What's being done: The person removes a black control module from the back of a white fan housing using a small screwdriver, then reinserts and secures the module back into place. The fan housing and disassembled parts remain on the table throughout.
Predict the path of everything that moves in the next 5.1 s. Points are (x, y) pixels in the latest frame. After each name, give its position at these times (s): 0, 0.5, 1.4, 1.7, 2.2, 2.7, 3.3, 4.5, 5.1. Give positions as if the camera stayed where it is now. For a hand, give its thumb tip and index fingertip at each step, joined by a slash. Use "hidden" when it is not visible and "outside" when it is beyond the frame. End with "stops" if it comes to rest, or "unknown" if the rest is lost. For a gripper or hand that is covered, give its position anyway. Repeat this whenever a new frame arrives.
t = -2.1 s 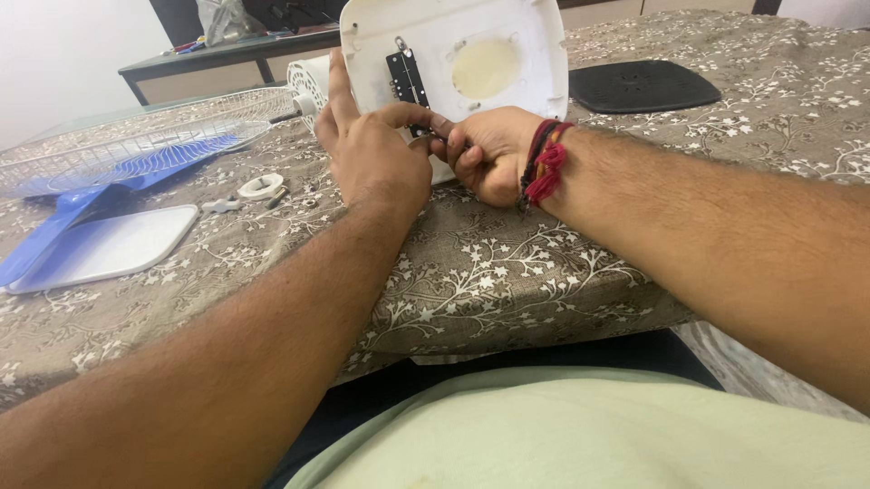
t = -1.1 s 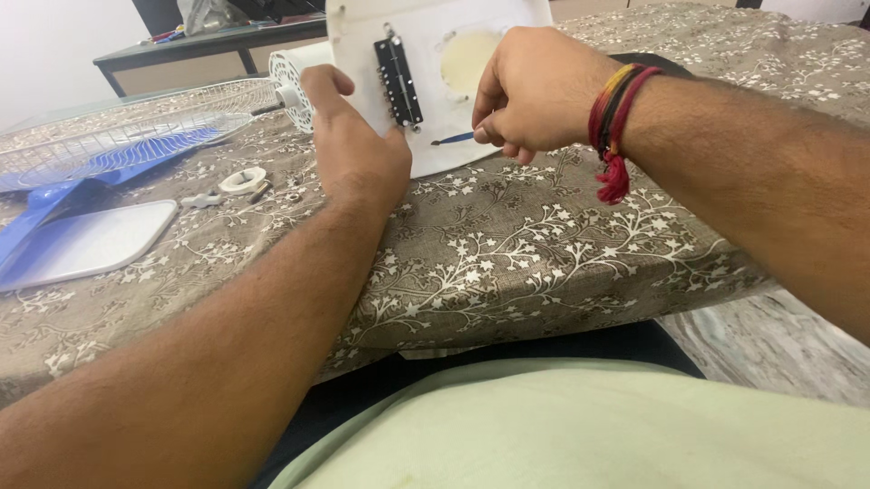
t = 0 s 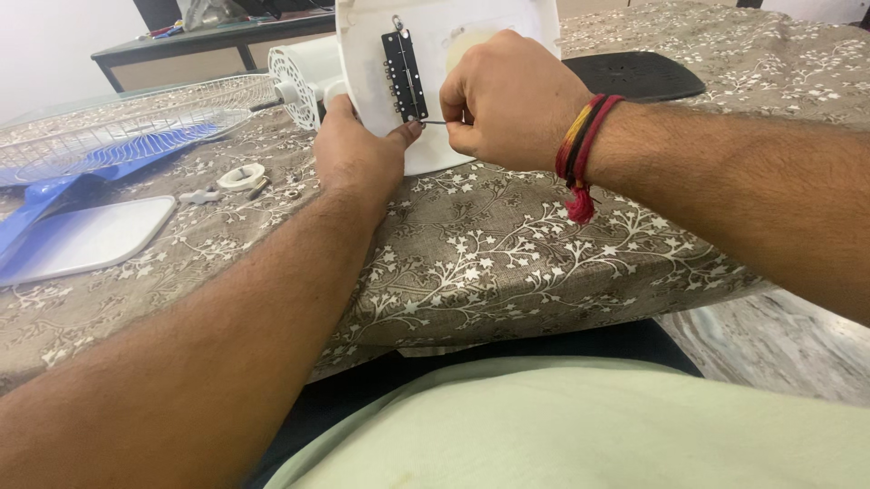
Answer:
right hand: (458, 122)/(462, 127) (461, 122)/(467, 126) (440, 131)/(421, 133) (452, 130)/(456, 137) (439, 131)/(442, 140) (450, 127)/(452, 121) (453, 121)/(429, 130) (458, 122)/(467, 124) (455, 129)/(463, 129)

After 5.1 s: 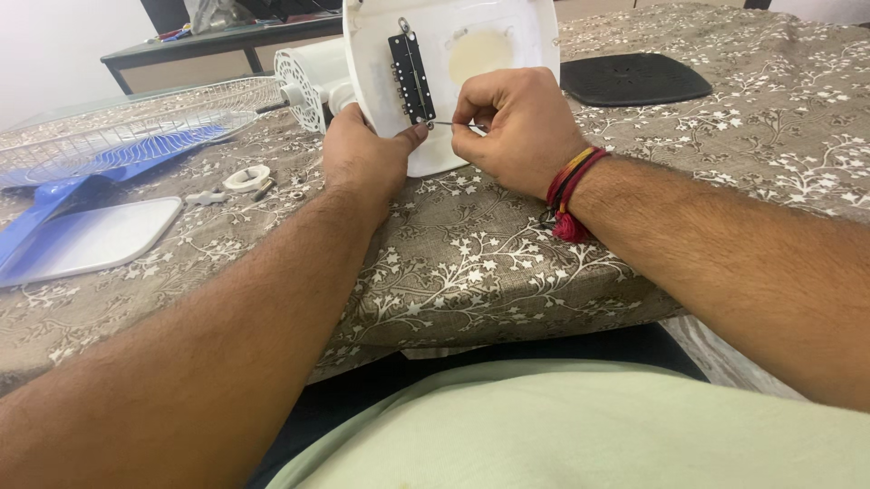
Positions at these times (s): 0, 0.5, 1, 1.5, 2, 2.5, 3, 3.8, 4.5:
small blue screwdriver: (457, 125) (435, 119) (440, 123) (444, 118) (444, 121) (431, 123) hidden hidden (442, 135)
left hand: (422, 131)/(393, 123) (419, 128)/(392, 112) (418, 130)/(385, 116) (417, 130)/(386, 116) (416, 126)/(389, 113) (418, 127)/(389, 113) (412, 130)/(389, 117) (396, 143)/(388, 119) (385, 115)/(373, 105)
right hand: (458, 132)/(466, 132) (461, 108)/(457, 119) (454, 113)/(449, 118) (454, 121)/(460, 121) (453, 125)/(457, 125) (436, 126)/(448, 133) (452, 124)/(459, 131) (436, 128)/(436, 142) (457, 135)/(456, 142)

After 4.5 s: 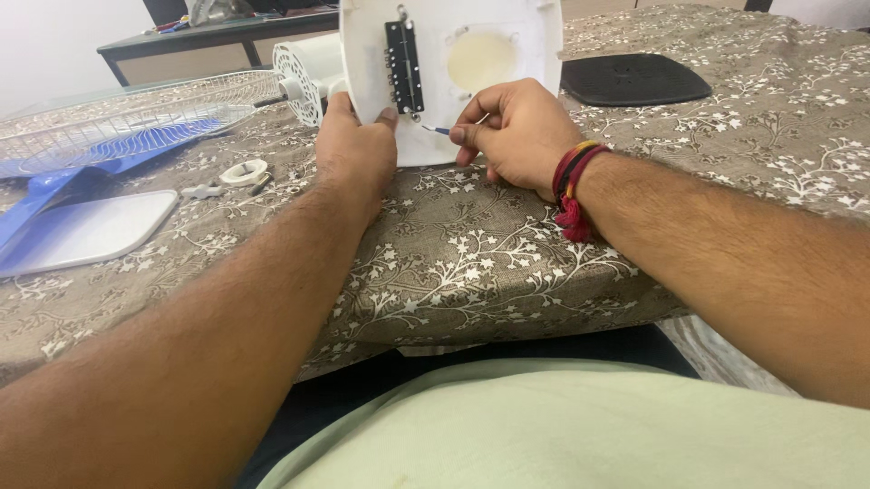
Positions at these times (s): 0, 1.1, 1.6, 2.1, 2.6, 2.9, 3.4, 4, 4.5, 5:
small blue screwdriver: (443, 132) (460, 91) (508, 97) (559, 102) (610, 108) (610, 108) (610, 108) (610, 108) hidden hidden
black vented cover plate: (633, 79) (633, 79) (633, 79) (630, 67) (624, 67) (628, 63) (672, 31) (552, 9) (498, 14) (459, 25)
left hand: (387, 111)/(374, 101) (367, 114)/(351, 100) (362, 111)/(341, 69) (367, 127)/(325, 79) (379, 113)/(283, 7) (415, 77)/outside (444, 91)/(464, 76) (528, 26)/outside (432, 83)/(406, 39) (361, 76)/(338, 80)
right hand: (458, 133)/(457, 140) (473, 95)/(461, 93) (599, 69)/(593, 59) (594, 99)/(627, 84) (587, 94)/(637, 87) (672, 93)/(733, 86) (683, 93)/(738, 79) outside (542, 7)/(558, 16) (522, 57)/outside

